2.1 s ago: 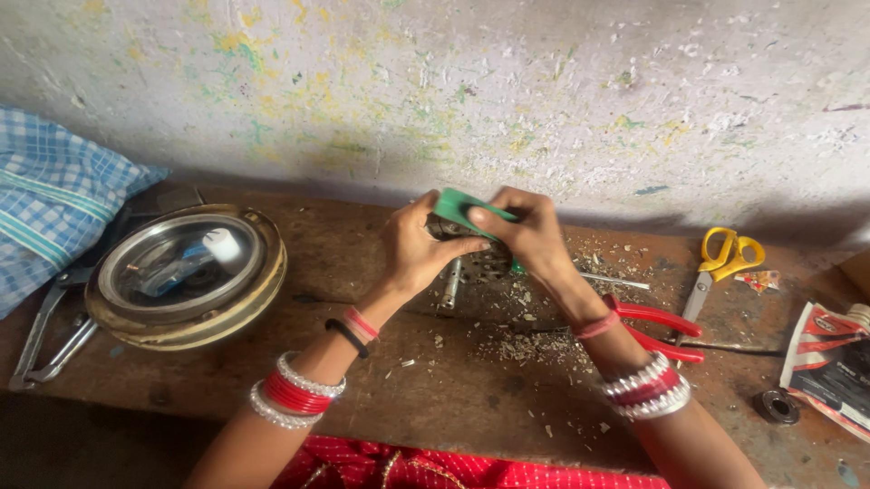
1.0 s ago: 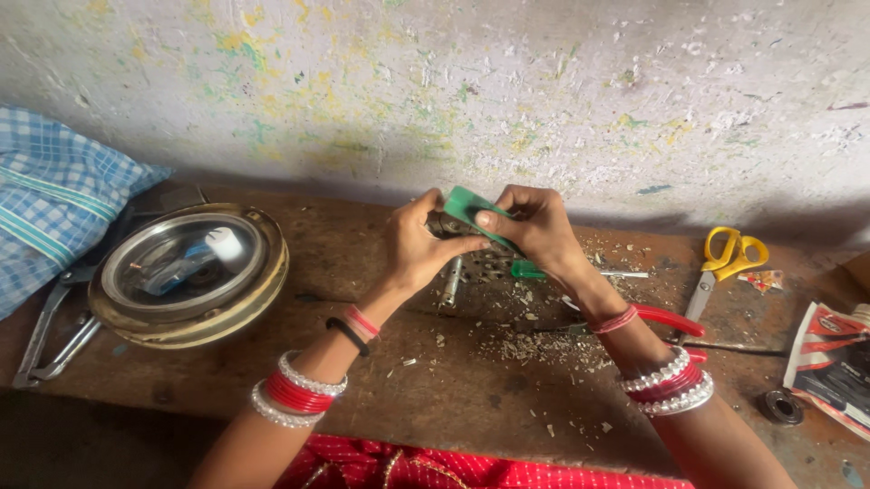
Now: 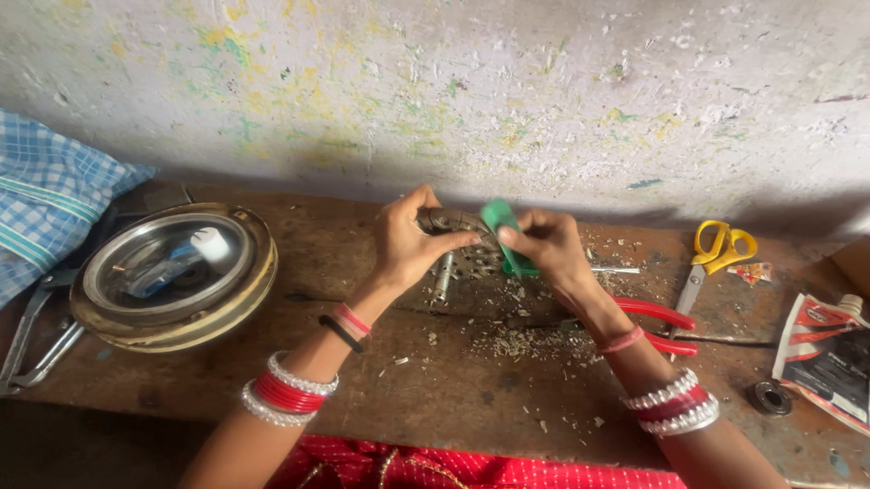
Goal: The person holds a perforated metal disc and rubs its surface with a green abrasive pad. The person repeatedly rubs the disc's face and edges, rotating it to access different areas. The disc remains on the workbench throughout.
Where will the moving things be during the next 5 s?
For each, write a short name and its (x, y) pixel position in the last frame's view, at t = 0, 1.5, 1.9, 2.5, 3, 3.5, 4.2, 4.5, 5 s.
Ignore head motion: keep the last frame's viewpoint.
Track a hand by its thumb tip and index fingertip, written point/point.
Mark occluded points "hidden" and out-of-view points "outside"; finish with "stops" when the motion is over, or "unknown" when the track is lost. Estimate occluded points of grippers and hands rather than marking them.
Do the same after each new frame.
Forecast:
green abrasive pad: (504, 228) (516, 235) (477, 206) (492, 222) (510, 227) (515, 228) (495, 218) (516, 234) (511, 227)
left hand: (475, 234)/(446, 214) (483, 240)/(466, 221) (475, 226)/(459, 213) (479, 240)/(463, 217) (477, 236)/(452, 226) (478, 235)/(453, 223) (481, 241)/(455, 231) (479, 235)/(461, 225) (472, 229)/(455, 217)
right hand: (503, 233)/(507, 243) (517, 235)/(518, 235) (485, 209)/(495, 216) (495, 223)/(506, 227) (511, 226)/(522, 238) (515, 230)/(526, 239) (500, 220)/(509, 224) (514, 239)/(523, 240) (507, 229)/(517, 232)

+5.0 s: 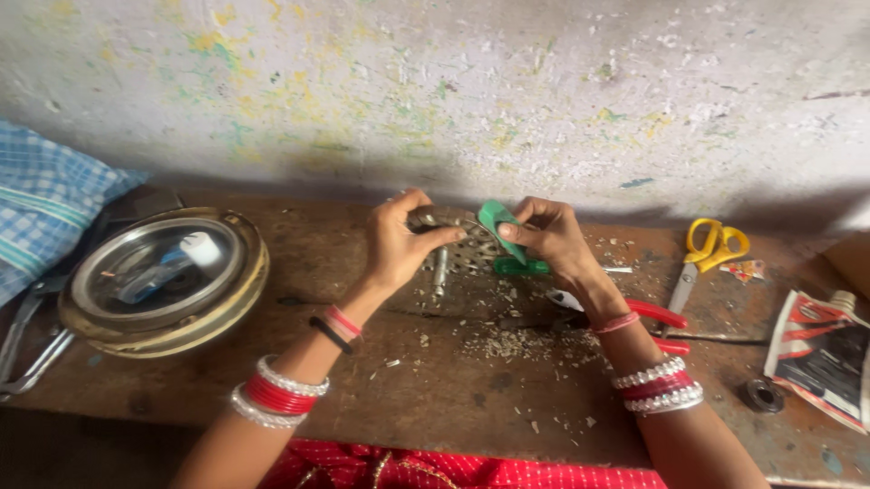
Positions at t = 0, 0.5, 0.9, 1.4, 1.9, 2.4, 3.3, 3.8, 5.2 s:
green abrasive pad: (500, 227) (496, 225) (474, 213) (469, 212) (465, 214) (468, 211) (509, 215) (489, 230) (468, 220)
left hand: (461, 229)/(444, 218) (471, 242)/(448, 234) (469, 243)/(451, 222) (469, 243)/(448, 225) (467, 241)/(449, 224) (465, 238)/(443, 223) (446, 219)/(432, 215) (468, 234)/(455, 215) (473, 247)/(456, 228)
right hand: (496, 229)/(506, 232) (500, 232)/(510, 233) (481, 219)/(488, 222) (480, 218)/(489, 221) (475, 219)/(484, 222) (479, 216)/(490, 223) (510, 218)/(517, 225) (491, 234)/(500, 235) (480, 224)/(486, 226)

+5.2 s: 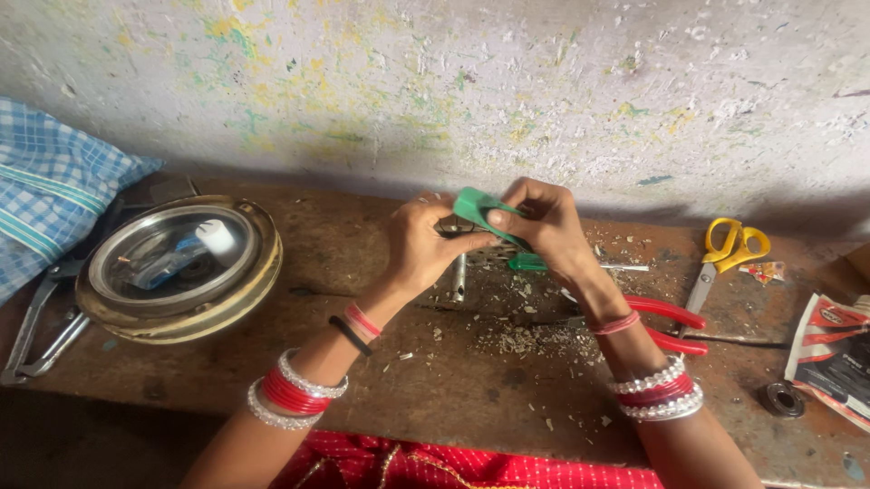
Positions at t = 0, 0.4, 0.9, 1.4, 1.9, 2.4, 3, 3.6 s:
perforated metal disc with shaft: (464, 244) (461, 243) (461, 241) (460, 239) (463, 242) (460, 235) (464, 255) (461, 268)
green abrasive pad: (484, 213) (497, 216) (502, 217) (512, 221) (516, 223) (523, 223) (506, 203) (525, 258)
left hand: (488, 241)/(471, 221) (486, 234)/(463, 228) (482, 227)/(466, 220) (479, 225)/(465, 216) (486, 233)/(467, 223) (479, 223)/(459, 215) (504, 266)/(488, 223) (503, 302)/(505, 209)
right hand: (496, 218)/(503, 220) (504, 220)/(511, 224) (505, 218)/(511, 224) (513, 224)/(521, 229) (517, 225)/(525, 229) (531, 224)/(538, 231) (528, 216)/(520, 216) (532, 249)/(527, 240)

